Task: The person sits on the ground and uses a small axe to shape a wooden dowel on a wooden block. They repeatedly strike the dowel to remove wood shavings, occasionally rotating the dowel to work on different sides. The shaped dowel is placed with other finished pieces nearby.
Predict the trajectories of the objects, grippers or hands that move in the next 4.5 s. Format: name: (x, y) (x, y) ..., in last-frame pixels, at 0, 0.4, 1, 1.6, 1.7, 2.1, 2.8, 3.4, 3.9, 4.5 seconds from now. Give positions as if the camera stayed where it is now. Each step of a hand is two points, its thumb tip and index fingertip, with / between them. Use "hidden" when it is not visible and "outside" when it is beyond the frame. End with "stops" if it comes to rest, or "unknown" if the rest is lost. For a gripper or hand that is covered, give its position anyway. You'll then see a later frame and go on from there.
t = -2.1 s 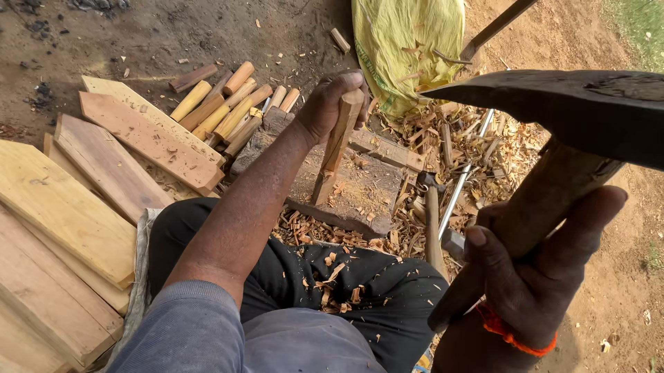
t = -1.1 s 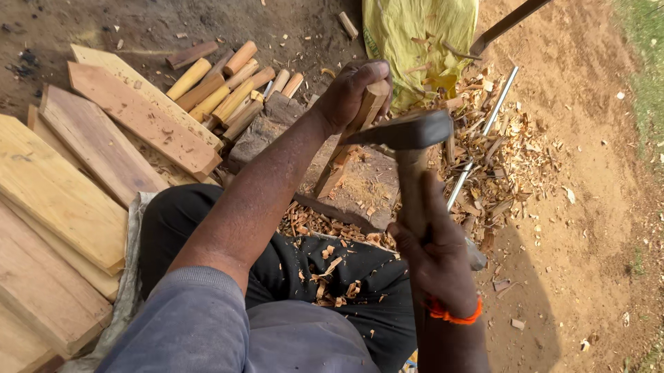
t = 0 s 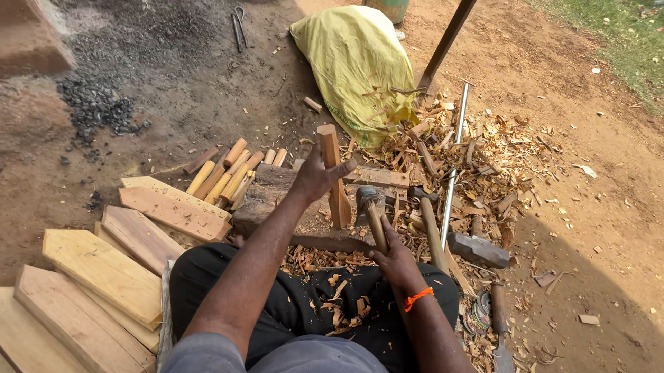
small axe (adze) with wooden handle: (377, 228) (380, 223) (354, 223) (356, 245) (360, 246) (383, 244) (423, 172) (371, 217) (353, 232) (461, 158)
faceted wooden dowel: (334, 177) (326, 169) (288, 240) (298, 252) (303, 256) (340, 250) (346, 245) (347, 247) (348, 242) (340, 242)
left hand: (351, 167)/(321, 139) (337, 185)/(327, 180) (299, 253)/(299, 253) (307, 261)/(313, 273) (316, 271)/(315, 277) (357, 266)/(353, 274) (361, 265)/(360, 281) (356, 265)/(364, 279) (355, 262)/(364, 275) (353, 270)/(363, 271)
right hand: (371, 254)/(386, 215) (373, 250)/(388, 211) (350, 259)/(363, 223) (355, 283)/(367, 243) (356, 282)/(369, 242) (383, 280)/(397, 234) (403, 237)/(435, 186) (370, 254)/(377, 206) (359, 268)/(359, 223) (439, 223)/(483, 173)

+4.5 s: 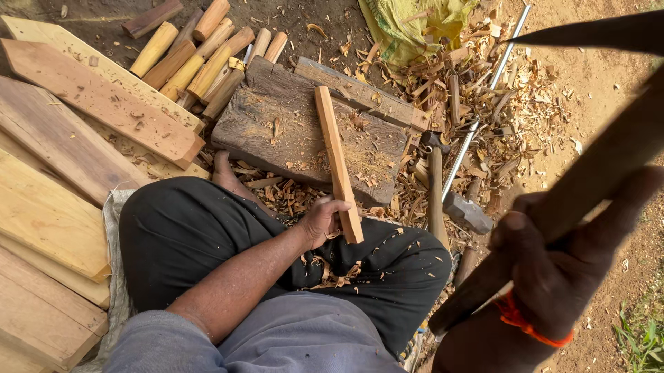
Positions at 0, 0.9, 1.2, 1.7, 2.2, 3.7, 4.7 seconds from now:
small axe (adze) with wooden handle: (602, 155) (387, 192) (520, 146) (428, 158) (376, 167) (476, 138) (368, 169)
left hand: (348, 203)/(355, 202) (355, 198)/(352, 205) (358, 200)/(353, 212) (362, 197)/(352, 206) (359, 193)/(359, 203) (346, 188)/(349, 200) (341, 187)/(354, 195)
right hand: (514, 224)/(621, 190) (376, 229)/(402, 179) (453, 232)/(519, 185) (407, 219)/(438, 166) (363, 206)/(388, 148) (418, 214)/(487, 156) (356, 218)/(383, 155)

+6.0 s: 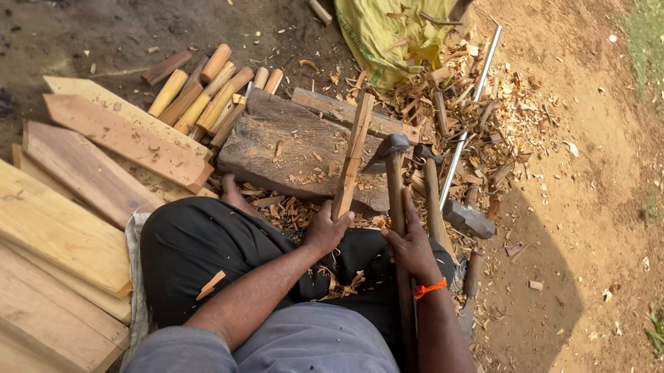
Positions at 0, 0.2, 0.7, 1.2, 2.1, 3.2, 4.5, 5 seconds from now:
small axe (adze) with wooden handle: (396, 197) (392, 194) (406, 205) (396, 227) (396, 227) (410, 213) (296, 159) (476, 176)
faceted wooden dowel: (353, 157) (357, 158) (360, 168) (323, 251) (312, 289) (257, 132) (275, 147) (277, 142)
left hand: (352, 214)/(343, 212) (352, 222)/(345, 216) (346, 248)/(336, 228) (267, 320)/(251, 277) (245, 316)/(249, 293) (210, 56)/(210, 57) (250, 90)/(231, 93) (252, 91)/(243, 89)
right hand: (380, 233)/(405, 187) (380, 231)/(402, 185) (395, 239)/(415, 190) (386, 245)/(418, 212) (357, 289)/(351, 258) (389, 224)/(413, 186) (299, 183)/(289, 125) (324, 185)/(319, 131)

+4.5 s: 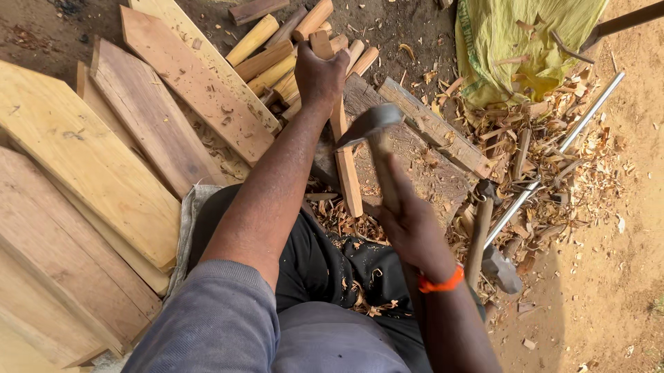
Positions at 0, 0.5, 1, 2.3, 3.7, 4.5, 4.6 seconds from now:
small axe (adze) with wooden handle: (387, 176) (600, 300) (412, 161) (614, 288) (638, 141) (481, 130) (663, 224)
faceted wooden dowel: (340, 126) (346, 123) (345, 120) (348, 116) (344, 105) (350, 91) (341, 106)
left hand: (343, 52)/(317, 43) (346, 55)/(333, 45) (345, 38)/(337, 37) (351, 38)/(334, 31) (342, 30)/(337, 19) (336, 20)/(325, 7) (329, 22)/(323, 11)
right hand: (381, 207)/(404, 142) (398, 210)/(423, 153) (398, 213)/(426, 153) (417, 230)/(455, 175) (492, 206)/(611, 119) (447, 209)/(506, 139) (520, 215)/(653, 142)

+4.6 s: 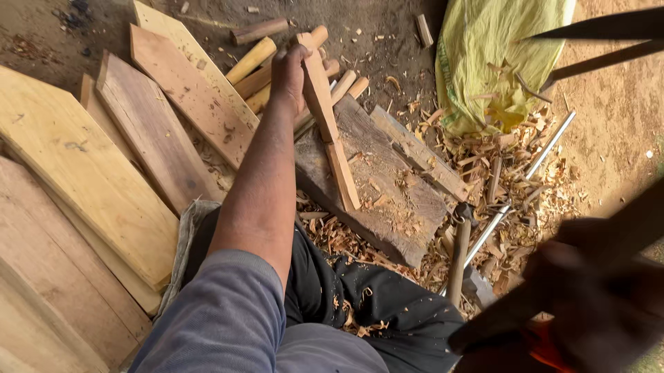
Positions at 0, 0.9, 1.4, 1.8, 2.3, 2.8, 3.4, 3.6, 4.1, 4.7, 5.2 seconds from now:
small axe (adze) with wooden handle: (612, 238) (479, 155) (386, 185) (606, 271) (377, 160) (597, 299) (441, 231) (440, 275) (554, 300) (438, 291) (448, 294)
faceted wooden dowel: (328, 124) (327, 123) (332, 132) (321, 123) (320, 118) (322, 119) (320, 107) (350, 130) (353, 160) (367, 181) (352, 181)
left hand: (322, 46)/(315, 35) (322, 47)/(315, 45) (319, 53)/(307, 49) (311, 54)/(303, 47) (300, 57)/(298, 47) (302, 48)/(282, 39) (314, 18)/(310, 15) (337, 39)/(329, 35) (327, 110)/(299, 83) (396, 179)/(400, 132) (359, 221)/(382, 205)
right hand: (497, 229)/(603, 170) (436, 220)/(501, 152) (367, 219)/(402, 175) (466, 244)/(551, 192) (368, 211)/(393, 158) (391, 230)/(431, 181) (415, 275)/(452, 227) (410, 288)/(451, 244) (467, 338)/(547, 307) (404, 312)/(434, 269) (410, 282)/(421, 256)

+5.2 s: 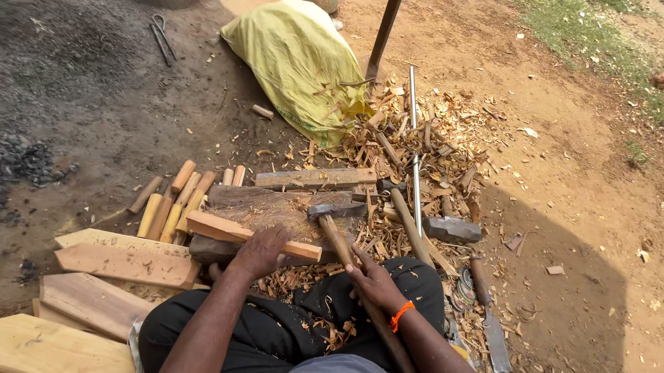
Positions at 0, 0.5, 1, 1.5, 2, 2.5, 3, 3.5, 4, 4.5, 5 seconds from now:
small axe (adze) with wooden handle: (344, 254) (334, 270) stops
faceted wooden dowel: (254, 237) (268, 225) (255, 325) (247, 325) (218, 357) outside (233, 352) (244, 314) (262, 229) (247, 219) (255, 224)
thick tapered wood offcut: hidden (295, 278) (305, 280) (306, 290) (287, 293) (341, 351) (386, 187) (423, 160) stops
left hand: (287, 258)/(288, 236) (275, 236)/(281, 224) (272, 298)/(268, 289) (254, 304)/(259, 293) (239, 343)/(224, 302) outside/(323, 362) (218, 323)/(235, 316) (243, 291)/(245, 284) (245, 203)/(263, 206) (217, 202)/(241, 203) (234, 201)/(253, 200)
right hand: (346, 269)/(352, 245) (301, 313)/(312, 254) (315, 286)/(316, 258) (337, 335)/(341, 291) (337, 331)/(333, 294) (322, 359)/(311, 333) (392, 239)/(389, 225) (363, 275)/(366, 252) (362, 278)/(361, 258) (260, 310)/(245, 280) (288, 279)/(284, 255)

